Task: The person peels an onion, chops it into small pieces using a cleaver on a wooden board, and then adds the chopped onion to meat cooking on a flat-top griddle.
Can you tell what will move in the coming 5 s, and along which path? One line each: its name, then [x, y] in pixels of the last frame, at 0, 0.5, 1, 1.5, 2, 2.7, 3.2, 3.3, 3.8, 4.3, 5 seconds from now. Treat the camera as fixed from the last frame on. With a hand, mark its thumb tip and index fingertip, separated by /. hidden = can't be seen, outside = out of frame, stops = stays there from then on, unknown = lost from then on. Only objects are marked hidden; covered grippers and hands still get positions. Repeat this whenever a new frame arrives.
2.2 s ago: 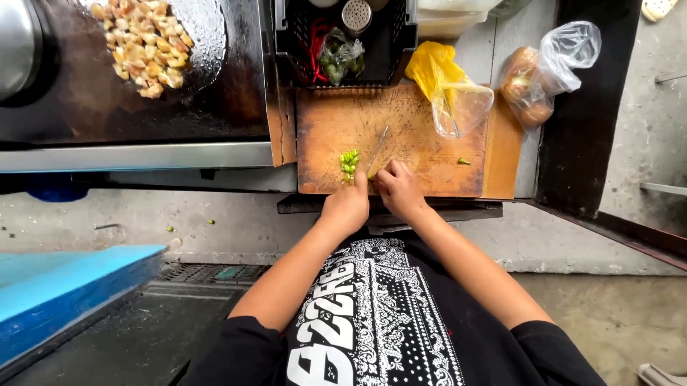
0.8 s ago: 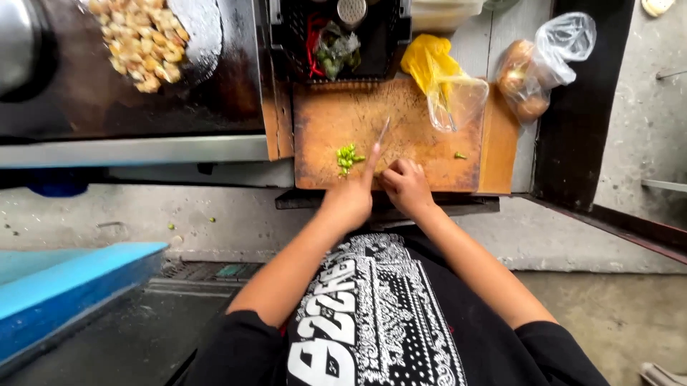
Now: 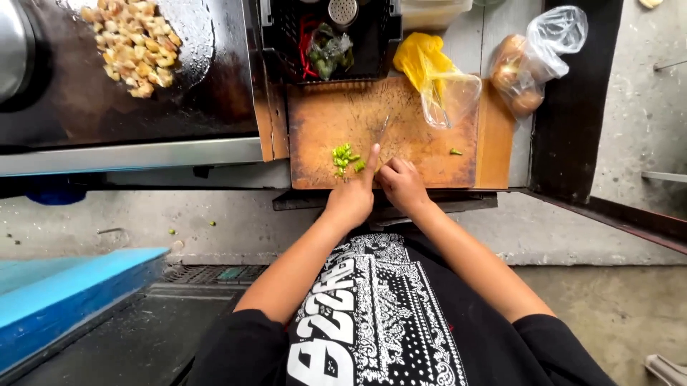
steel cleaver with black handle: [380, 135] [382, 134] [382, 134] [386, 135] [386, 126] [386, 132] [360, 129] [364, 134] [365, 179] [350, 182] [353, 181]
pile of chopped green chili: [345, 159] [345, 159] [345, 159] [345, 159] [345, 159] [345, 159] [345, 159] [345, 159] [345, 159] [331, 159] [330, 158]
left hand: [368, 188]/[376, 142] [374, 187]/[379, 141] [375, 188]/[380, 141] [377, 186]/[382, 139] [375, 178]/[378, 131] [375, 186]/[377, 139] [346, 174]/[350, 138] [346, 177]/[349, 152] [341, 201]/[339, 192] [335, 198]/[335, 187] [336, 191]/[339, 184]
right hand: [382, 177]/[385, 182] [384, 180]/[386, 182] [383, 177]/[386, 174] [381, 176]/[387, 172] [381, 178]/[387, 172] [381, 178]/[387, 171] [421, 170]/[429, 165] [443, 164]/[454, 159] [394, 172]/[396, 157] [354, 168]/[348, 154] [348, 163]/[346, 151]

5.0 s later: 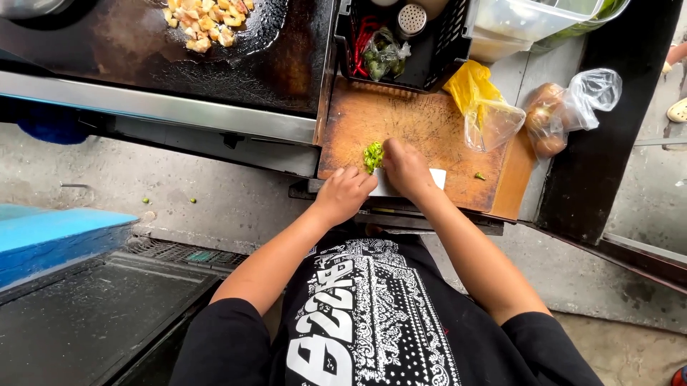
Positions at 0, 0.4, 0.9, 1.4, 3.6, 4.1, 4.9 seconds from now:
steel cleaver with black handle: [384, 183] [415, 180] [430, 143] [464, 138] [396, 336] [472, 326] [652, 166]
clear plastic bag of onions: [566, 110] [566, 110] [566, 110] [566, 110] [566, 110] [566, 110] [573, 146]
left hand: [365, 189]/[371, 183] [373, 204]/[379, 192] [349, 178]/[352, 171] [365, 186]/[367, 173] [335, 225]/[341, 209] [358, 215]/[363, 198] [471, 183]/[475, 173]
right hand: [382, 165]/[384, 153] [465, 147]/[474, 141] [500, 171]/[509, 163] [480, 181]/[480, 177] [335, 378]/[323, 372] [496, 264]/[508, 247] [593, 152]/[570, 144]

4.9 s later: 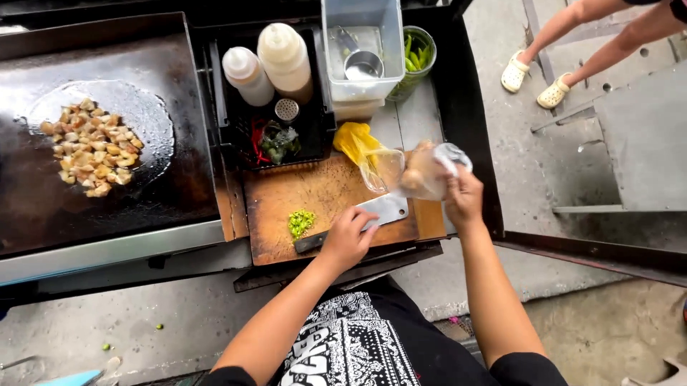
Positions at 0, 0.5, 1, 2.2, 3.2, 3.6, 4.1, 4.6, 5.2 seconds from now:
steel cleaver with black handle: [376, 211] [443, 204] [443, 204] [443, 204] [382, 214] [440, 216] [469, 224] [475, 181] [439, 179]
small yellow onion: hidden hidden hidden [441, 197] [462, 220] [456, 216] [462, 215] [441, 233] [469, 228]
clear plastic bag of onions: [434, 172] [436, 194] [447, 194] [453, 197] stops
left hand: [376, 226]/[376, 216] [430, 167]/[429, 171] [432, 183]/[435, 188] [442, 209]/[447, 181] [336, 253]/[346, 230] [385, 265]/[386, 237] [416, 267]/[421, 243] [434, 222]/[441, 200] [417, 223]/[415, 189]
right hand: [447, 172]/[434, 169] [436, 204]/[440, 189] [424, 194]/[430, 198] [443, 216]/[466, 195] [473, 224]/[461, 200] [460, 221]/[465, 203] [475, 224]/[474, 210] [455, 232]/[452, 218] [479, 233]/[476, 215]

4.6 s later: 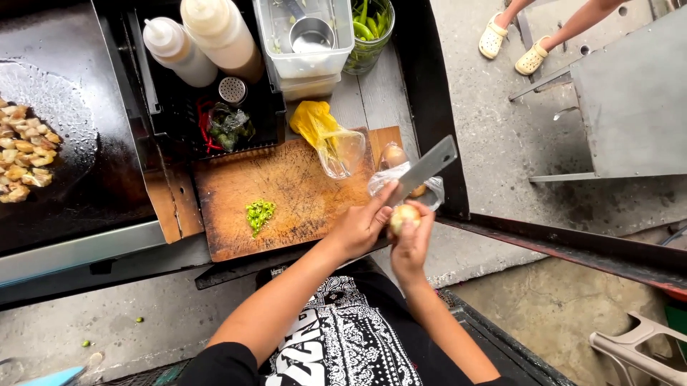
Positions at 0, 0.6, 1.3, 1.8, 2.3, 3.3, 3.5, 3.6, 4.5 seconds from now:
steel cleaver with black handle: [419, 172] [380, 170] [421, 108] [416, 231] [333, 221] [335, 198] stops
small yellow onion: [404, 219] [432, 211] [420, 230] [440, 195] [438, 206] [376, 228] [380, 228] [380, 225] [392, 217]
clear plastic bag of onions: [406, 183] [406, 183] [424, 187] [413, 187] stops
left hand: [392, 210]/[401, 184] [375, 211]/[372, 174] [409, 187]/[399, 131] [378, 267]/[387, 230] [312, 257]/[315, 232] [383, 250]/[376, 214] [385, 247]/[382, 215] [387, 244]/[383, 210] [390, 232]/[394, 204]
right hand: [416, 217]/[415, 202] [442, 216]/[440, 197] [407, 226]/[411, 210] [449, 220]/[452, 185] [439, 216]/[449, 189] [395, 228]/[396, 229] [408, 222]/[405, 224] [404, 228]/[406, 218] [431, 190]/[434, 194]

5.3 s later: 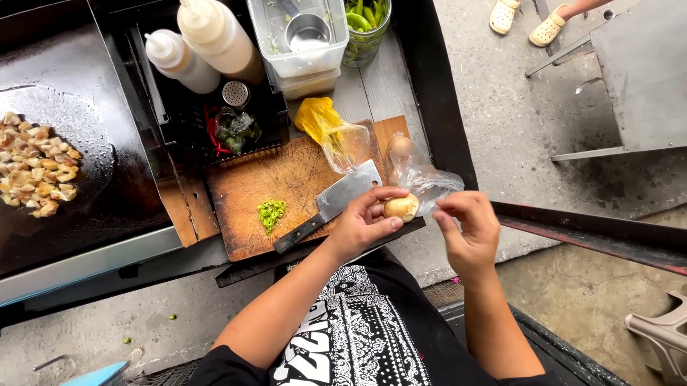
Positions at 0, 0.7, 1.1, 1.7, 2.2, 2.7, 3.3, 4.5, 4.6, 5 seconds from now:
small yellow onion: [400, 207] [410, 213] [410, 211] [404, 212] [416, 204] [408, 204] [411, 193] [389, 167] [385, 170] [371, 180]
clear plastic bag of onions: [420, 179] [420, 179] [420, 179] [420, 179] [420, 179] [420, 179] [420, 179] [426, 179] [417, 179] [405, 186]
left hand: [402, 218]/[405, 187] [413, 231]/[413, 198] [412, 229]/[410, 197] [407, 229]/[410, 196] [423, 212]/[424, 195] [418, 214]/[418, 198] [415, 205]/[417, 180] [410, 199]/[399, 177] [406, 190]/[401, 176] [381, 159]/[383, 170]
right hand: [433, 211]/[435, 200] [423, 218]/[432, 210] [424, 218]/[433, 210] [422, 219]/[427, 201] [435, 200]/[432, 205] [433, 197]/[427, 204] [432, 192]/[433, 187] [416, 189]/[418, 184] [415, 185]/[415, 179] [424, 195]/[416, 194]

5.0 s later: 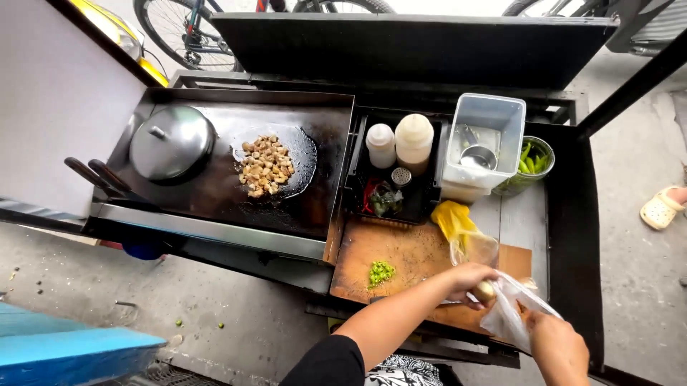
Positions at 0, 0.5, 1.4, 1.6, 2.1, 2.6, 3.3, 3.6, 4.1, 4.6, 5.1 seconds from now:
small yellow onion: [482, 289] [494, 296] [521, 311] [521, 314] [520, 314] [514, 309] [512, 312] [509, 309] [496, 293] [511, 314] [509, 321]
clear plastic bag of onions: [515, 311] [504, 306] [535, 298] stops
left hand: [500, 275]/[498, 286] [493, 289]/[479, 295] [519, 333]/[528, 297] [520, 333]/[535, 298] [519, 333]/[532, 299] [513, 329]/[525, 294] [518, 334]/[527, 303] [513, 320]/[520, 294] [484, 287]/[497, 280] [507, 319]/[510, 302] [508, 320]/[515, 307]
right hand: [535, 328]/[525, 325] [506, 324]/[511, 307] [530, 323]/[541, 317] [531, 324]/[542, 318] [534, 323]/[540, 319] [531, 322]/[535, 314] [527, 323]/[531, 328] [535, 318]/[538, 323] [526, 318]/[528, 317] [500, 324]/[527, 298] [513, 329]/[520, 309]

